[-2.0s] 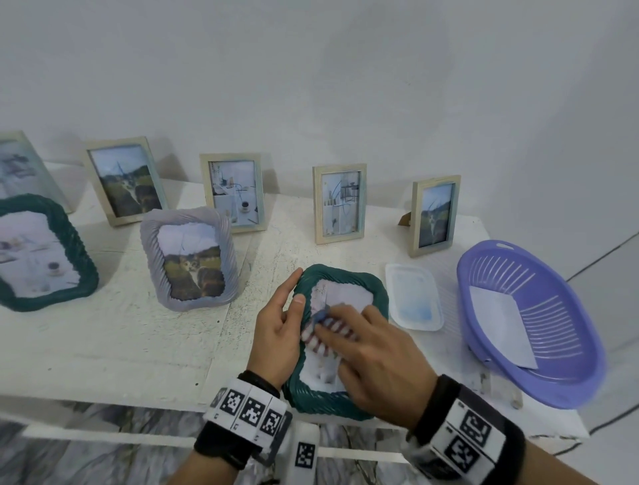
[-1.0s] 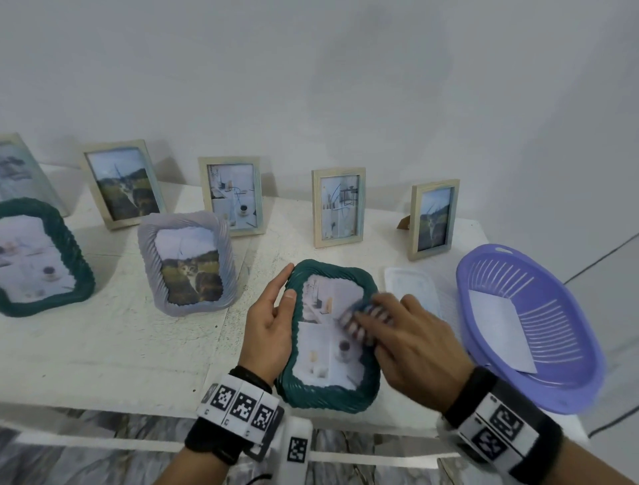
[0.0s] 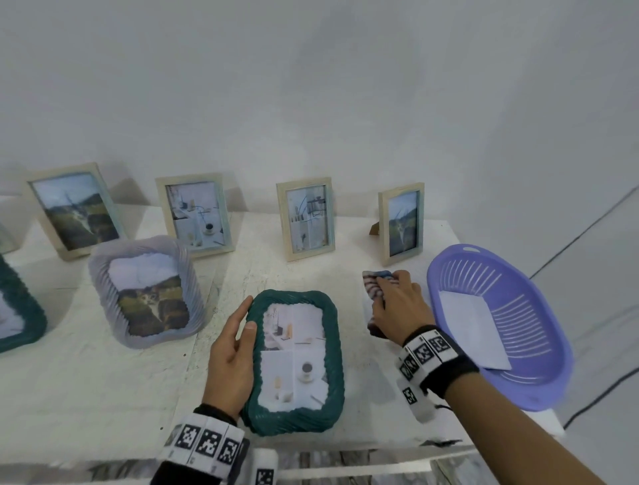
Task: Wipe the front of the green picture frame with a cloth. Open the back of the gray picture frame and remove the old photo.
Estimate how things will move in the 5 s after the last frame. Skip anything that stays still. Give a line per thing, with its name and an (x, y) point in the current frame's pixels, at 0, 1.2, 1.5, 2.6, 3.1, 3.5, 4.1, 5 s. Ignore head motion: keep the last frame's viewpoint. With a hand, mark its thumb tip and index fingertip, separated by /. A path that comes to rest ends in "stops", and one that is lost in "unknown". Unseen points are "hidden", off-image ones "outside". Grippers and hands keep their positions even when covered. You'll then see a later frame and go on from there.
green picture frame: (294, 361) (320, 337) (308, 339) (294, 303) (300, 291) stops
striped cloth: (377, 287) (391, 302) stops
gray picture frame: (148, 291) (148, 291) (148, 291) (148, 291) (148, 291) (148, 291) (146, 293) (290, 412)
landscape photo: (149, 294) (149, 294) (149, 294) (149, 294) (149, 294) (149, 294) (147, 295) (286, 406)
left hand: (253, 321)/(256, 297) (308, 309)/(295, 291) (315, 308)/(319, 295) (243, 253)/(279, 274) (256, 250)/(285, 267) (241, 280)/(265, 286) (113, 302)/(90, 284) (311, 435)/(241, 351)
right hand: (380, 297)/(380, 285) (365, 313)/(332, 313) (313, 350)/(312, 314) (339, 258)/(313, 275) (329, 248)/(323, 273) (342, 258)/(342, 251) (177, 293)/(190, 270) (325, 389)/(319, 396)

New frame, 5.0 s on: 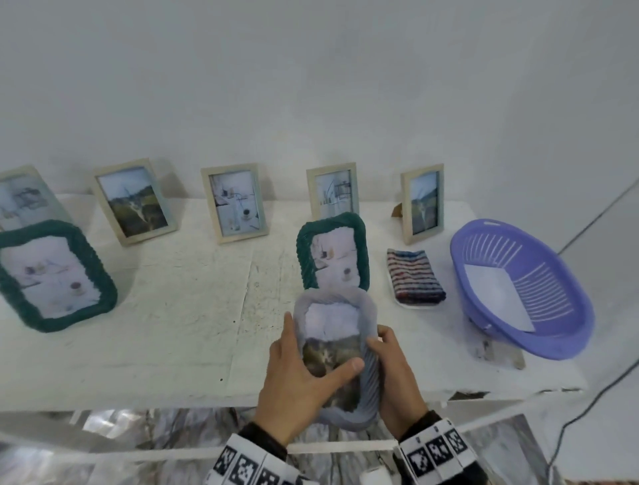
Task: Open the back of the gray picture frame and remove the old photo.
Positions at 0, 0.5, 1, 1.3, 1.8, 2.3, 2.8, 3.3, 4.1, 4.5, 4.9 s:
gray picture frame: (336, 355) (348, 373) (338, 372) (339, 373) (339, 371) (338, 371) (340, 369) stops
left hand: (360, 364)/(290, 308) (370, 395)/(335, 320) (303, 357)/(298, 366) (304, 356)/(301, 345) (303, 355)/(299, 348) (307, 326)/(297, 329) (315, 321)/(293, 320) (334, 354)/(295, 321) (342, 377)/(302, 323) (337, 386)/(298, 330) (321, 403)/(300, 343)
right hand: (365, 337)/(360, 343) (380, 312)/(353, 323) (377, 346)/(371, 337) (375, 336)/(372, 321) (371, 337)/(366, 333) (348, 358)/(351, 334) (349, 359)/(350, 336) (354, 361)/(355, 332) (391, 402)/(385, 414) (379, 398)/(355, 390) (377, 396)/(356, 389)

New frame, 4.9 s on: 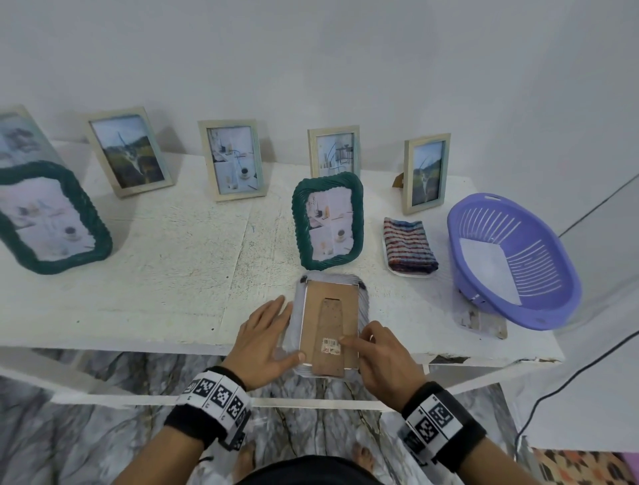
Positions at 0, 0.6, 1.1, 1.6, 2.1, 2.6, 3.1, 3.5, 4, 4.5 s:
green picture frame: (329, 221) (329, 221) (329, 221) (329, 221) (329, 221) (318, 207) stops
gray picture frame: (329, 324) (328, 324) (325, 322) (331, 324) (331, 326) (331, 326) (331, 326) (331, 323) (328, 303) (328, 302)
brown frame backing board: (329, 326) (328, 325) (344, 308) (402, 324) stops
landscape photo: hidden hidden (329, 323) (329, 323) (329, 323) (329, 323) (329, 323) (332, 320) (328, 301) (327, 297)
left hand: (306, 355)/(291, 301) (294, 349)/(301, 318) (295, 350)/(300, 323) (296, 352)/(302, 320) (277, 206)/(290, 214) (280, 167)/(305, 186) (274, 197)/(284, 211) (297, 306)/(299, 298) (300, 302)/(303, 288) (291, 306)/(303, 294)
right hand: (360, 353)/(341, 346) (310, 337)/(338, 317) (345, 318)/(352, 293) (395, 327)/(399, 314) (365, 218)/(373, 206) (352, 206)/(350, 197) (360, 234)/(356, 228) (362, 321)/(358, 325) (346, 301)/(346, 287) (314, 340)/(323, 323)

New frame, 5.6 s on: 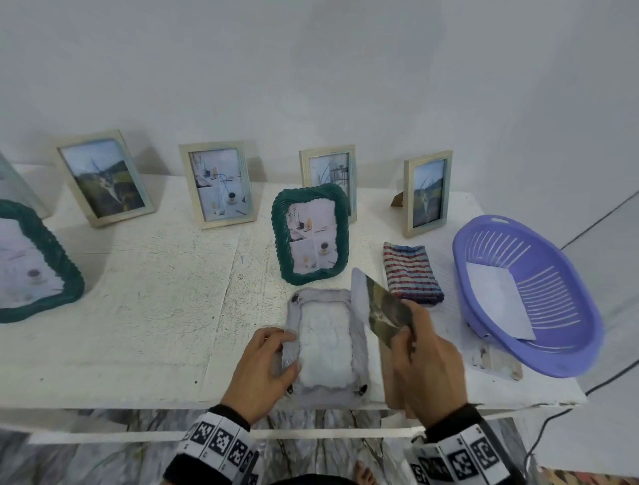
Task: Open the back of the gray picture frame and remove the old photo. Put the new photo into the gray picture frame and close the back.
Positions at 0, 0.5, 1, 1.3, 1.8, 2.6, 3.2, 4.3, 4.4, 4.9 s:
landscape photo: (382, 308) (439, 370) (484, 376) (483, 358) (485, 364) stops
pale photo with white back: (500, 300) (500, 300) (500, 300) (500, 300) (500, 300) (491, 305) (444, 262) (324, 340) (324, 343) (325, 345)
left hand: (303, 364)/(297, 339) (392, 320)/(396, 303) (476, 306)/(479, 291) (471, 313)/(475, 296) (466, 323)/(471, 299) (461, 320)/(470, 295) (401, 271)/(402, 250) (302, 342)/(294, 321) (301, 342)/(295, 315) (300, 340)/(296, 315)
right hand: (401, 331)/(402, 305) (485, 409)/(471, 391) (501, 447)/(499, 415) (506, 388)/(499, 368) (590, 277)/(591, 269) (490, 280)/(485, 250) (458, 220)/(445, 208) (349, 338)/(353, 334) (349, 338)/(355, 341) (349, 338)/(355, 341)

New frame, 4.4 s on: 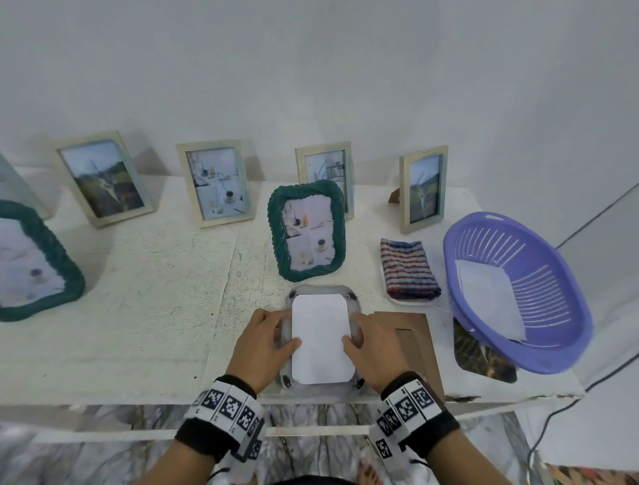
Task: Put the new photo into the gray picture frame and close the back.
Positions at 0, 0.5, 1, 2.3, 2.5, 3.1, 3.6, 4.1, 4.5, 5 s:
brown frame backing board: (410, 351) (410, 351) (405, 351) (320, 341) (321, 341) (319, 337) (322, 340) (323, 341) (321, 343) (320, 346)
left hand: (299, 337)/(292, 311) (297, 335)/(294, 311) (292, 335)/(291, 314) (293, 341)/(296, 322) (292, 343)/(296, 322) (314, 358)/(315, 323) (322, 372)/(322, 345) stops
right hand: (346, 333)/(352, 336) (346, 333)/(352, 336) (373, 328)/(384, 319) (308, 328)/(338, 312) (306, 329)/(337, 311) (343, 338)/(351, 340) (351, 397)/(367, 394) (352, 398)/(361, 398) (358, 377)/(360, 379) (351, 384)/(356, 387)

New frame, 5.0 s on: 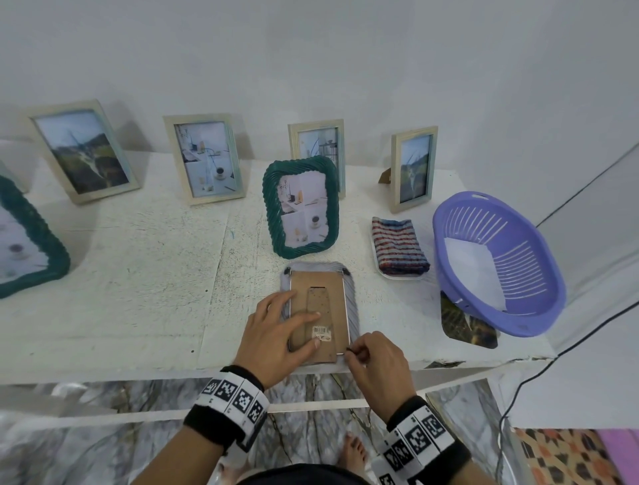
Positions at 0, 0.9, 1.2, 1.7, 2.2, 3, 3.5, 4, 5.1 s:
gray picture frame: (319, 316) (318, 315) (318, 315) (319, 314) (318, 314) (318, 313) (319, 312) (318, 312) (349, 305)
left hand: (317, 342)/(318, 318) (291, 367)/(292, 349) (289, 364)/(293, 350) (321, 309)/(324, 290) (320, 310)/(323, 288) (319, 310)/(322, 289) (302, 296)/(293, 269) (296, 276)/(294, 271) (311, 254)/(323, 249)
right hand: (346, 354)/(352, 355) (324, 369)/(330, 348) (324, 367)/(329, 347) (342, 296)/(347, 274) (346, 296)/(344, 273) (351, 283)/(340, 277) (329, 309)/(333, 283) (328, 308)/(332, 283) (345, 286)/(343, 285)

